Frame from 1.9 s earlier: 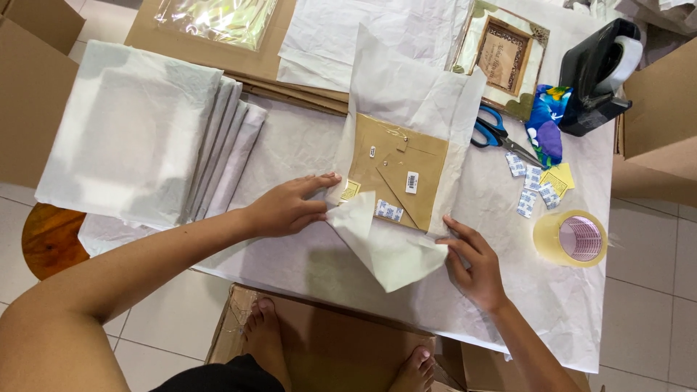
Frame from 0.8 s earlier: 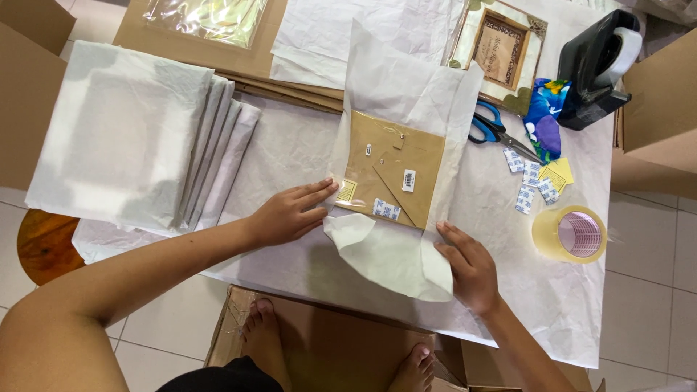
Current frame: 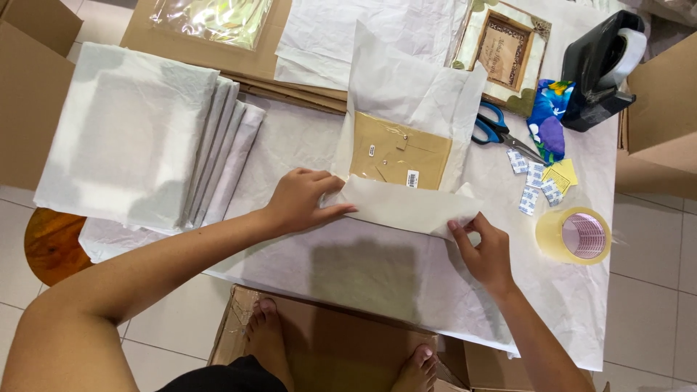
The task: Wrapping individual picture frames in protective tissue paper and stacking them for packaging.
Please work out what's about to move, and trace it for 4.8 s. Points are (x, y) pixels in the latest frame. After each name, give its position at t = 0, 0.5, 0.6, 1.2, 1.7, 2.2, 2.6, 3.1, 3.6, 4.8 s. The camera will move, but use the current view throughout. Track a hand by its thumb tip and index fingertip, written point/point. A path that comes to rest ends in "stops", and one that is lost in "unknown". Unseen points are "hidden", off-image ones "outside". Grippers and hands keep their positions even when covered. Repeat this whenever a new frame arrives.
picture frame with brown backing: (399, 167) (399, 167) (399, 167) (401, 159) (400, 160) (402, 180) (403, 180) (402, 185) (397, 194) (399, 197)
white tissue paper sheet: (403, 174) (402, 177) (402, 176) (402, 172) (399, 173) (398, 190) (399, 190) (397, 195) (395, 206) (394, 206)
left hand: (352, 208)/(340, 192) (350, 184)/(336, 188) (347, 179)/(337, 186) (347, 165)/(343, 166) (346, 171)/(339, 168) (346, 192)/(349, 142) (351, 192)/(360, 131) (349, 200)/(364, 139) (349, 205)/(363, 152) (350, 202)/(359, 149)
right hand: (453, 225)/(461, 228) (452, 221)/(460, 226) (451, 221)/(460, 225) (456, 203)/(459, 208) (450, 203)/(460, 204) (445, 222)/(462, 188) (443, 224)/(456, 173) (443, 234)/(454, 164) (448, 211)/(453, 173) (445, 212)/(453, 174)

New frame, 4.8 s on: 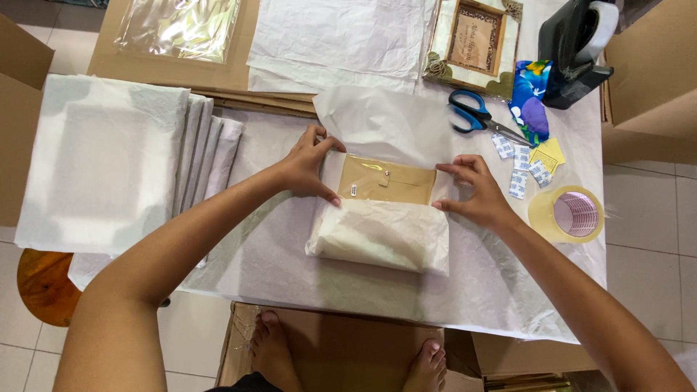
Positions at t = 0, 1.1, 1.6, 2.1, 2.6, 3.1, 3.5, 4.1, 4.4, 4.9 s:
picture frame with brown backing: (384, 196) (383, 198) (383, 199) (384, 211) (384, 213) (385, 213) (385, 213) (386, 212) (386, 200) (386, 200)
left hand: (338, 206)/(342, 152) (338, 206)/(332, 160) (338, 202)/(327, 178) (339, 203)/(333, 173) (335, 201)/(332, 193) (341, 209)/(344, 212) (332, 212)/(342, 213) (359, 264)/(367, 217) (359, 255)/(366, 211) (383, 251)/(391, 203)
right hand: (434, 205)/(438, 166) (439, 202)/(451, 187) (446, 206)/(447, 198) (433, 222)/(454, 198) (436, 225)/(436, 222) (438, 231)/(437, 232) (443, 237)/(437, 235) (417, 276)/(433, 229) (421, 270)/(435, 224) (430, 250)/(439, 214)

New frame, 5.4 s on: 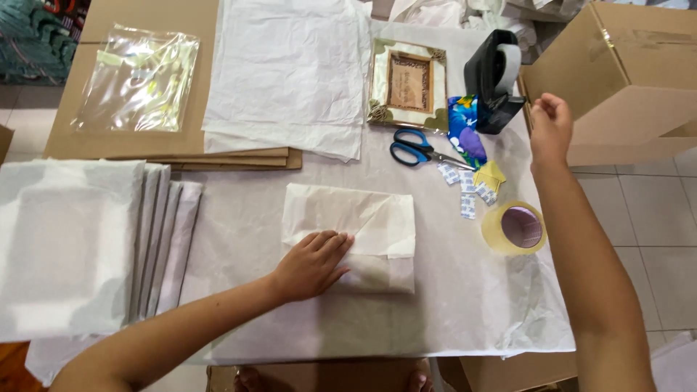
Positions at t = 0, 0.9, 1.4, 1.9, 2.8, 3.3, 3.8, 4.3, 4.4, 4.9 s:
left hand: (350, 271)/(352, 239) (340, 263)/(350, 237) stops
right hand: (538, 107)/(542, 95) (515, 87)/(528, 84) (518, 86)/(524, 86) (520, 98)/(519, 101) (503, 103)/(510, 108) (516, 125)/(522, 130) (390, 199)/(390, 197) (349, 248)/(350, 244) (348, 248)/(350, 243) (354, 249)/(351, 215)

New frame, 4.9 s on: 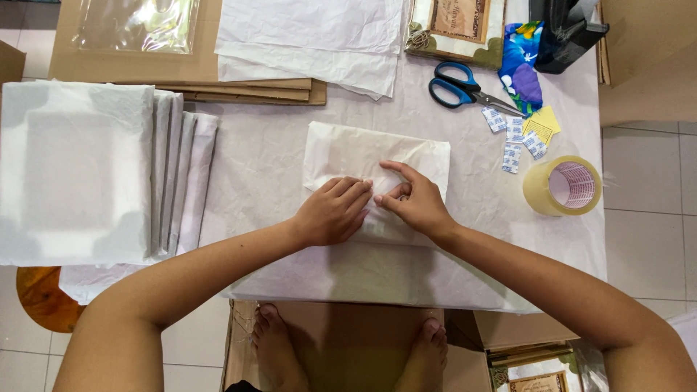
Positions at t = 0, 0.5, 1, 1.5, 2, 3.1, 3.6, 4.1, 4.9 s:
picture frame with brown backing: (375, 183) (375, 183) (375, 183) (375, 183) (375, 183) (375, 183) (369, 186) (344, 182) (328, 198)
white tissue paper sheet: (375, 183) (374, 183) (376, 183) (375, 183) (375, 184) (375, 185) (369, 186) (343, 182) (327, 199)
left hand: (366, 211)/(371, 193) (367, 211)/(370, 194) (366, 210)/(370, 194) (365, 211)/(373, 195) (366, 209)/(373, 195) (344, 197)/(341, 190) (312, 180)/(300, 166) (301, 146)/(300, 119) (252, 187)/(274, 189)
right hand: (382, 200)/(380, 163) (385, 197)/(387, 184) (382, 196)/(388, 188) (377, 199)/(386, 193) (379, 205)/(394, 192) (440, 185)/(454, 178) (427, 204)/(433, 202) (421, 225)/(421, 215) (420, 184)/(407, 175)

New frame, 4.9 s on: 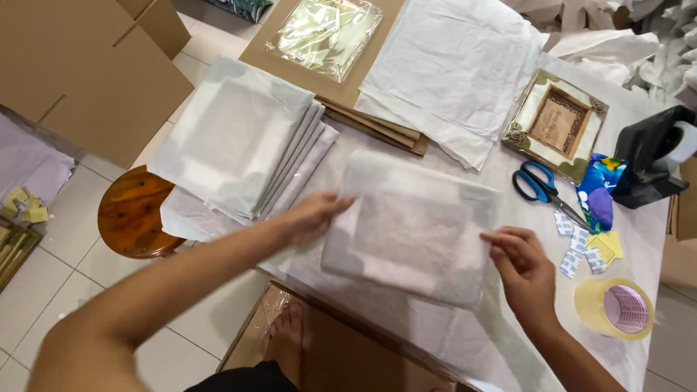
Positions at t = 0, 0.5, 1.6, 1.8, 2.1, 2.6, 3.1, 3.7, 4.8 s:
picture frame with brown backing: (412, 229) (374, 222) (339, 212) stops
white tissue paper sheet: (412, 229) (374, 222) (339, 212) stops
white tissue paper sheet: (450, 63) (450, 63) (450, 63) (450, 63) (450, 63) (450, 63) (460, 55) (452, 97) (486, 207)
left hand: (355, 195)/(362, 206) (320, 243)/(325, 236) (312, 244)/(310, 256) (314, 256)/(307, 285) (339, 256)/(341, 243) (364, 285)/(382, 252) (366, 285)/(384, 250) (404, 220)/(427, 204) (429, 154)/(434, 123)
right hand: (494, 248)/(485, 236) (453, 234)/(459, 210) (397, 248)/(393, 216) (396, 248)/(391, 216) (425, 219)/(422, 196) (444, 147)/(448, 131) (449, 141)/(453, 125) (487, 167)/(475, 147) (484, 326)/(466, 315)

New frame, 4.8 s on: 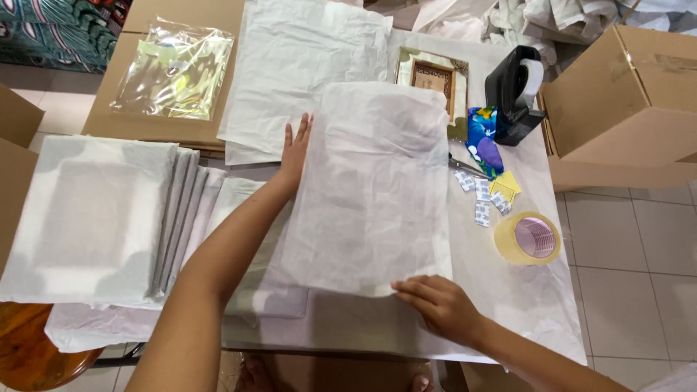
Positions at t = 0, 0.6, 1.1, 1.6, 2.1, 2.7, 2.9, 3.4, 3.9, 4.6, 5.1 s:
white tissue paper sheet: (372, 189) (386, 235) (390, 244) stops
left hand: (327, 151)/(320, 120) (323, 174)/(321, 146) (371, 198)/(396, 180) (388, 207)/(402, 187) (388, 215)/(405, 195) (377, 212)/(390, 186) (377, 212)/(391, 186) (377, 211)/(390, 185) (375, 214)/(394, 193) stops
right hand: (415, 297)/(397, 295) (440, 355)/(426, 351) (380, 249)/(375, 215) (380, 271)/(380, 235) (399, 231)/(405, 200) (421, 219)/(435, 197) (395, 211)/(401, 183) (413, 208)/(423, 182) (438, 169)/(439, 152) (399, 128)/(412, 99) (418, 95)/(414, 78)

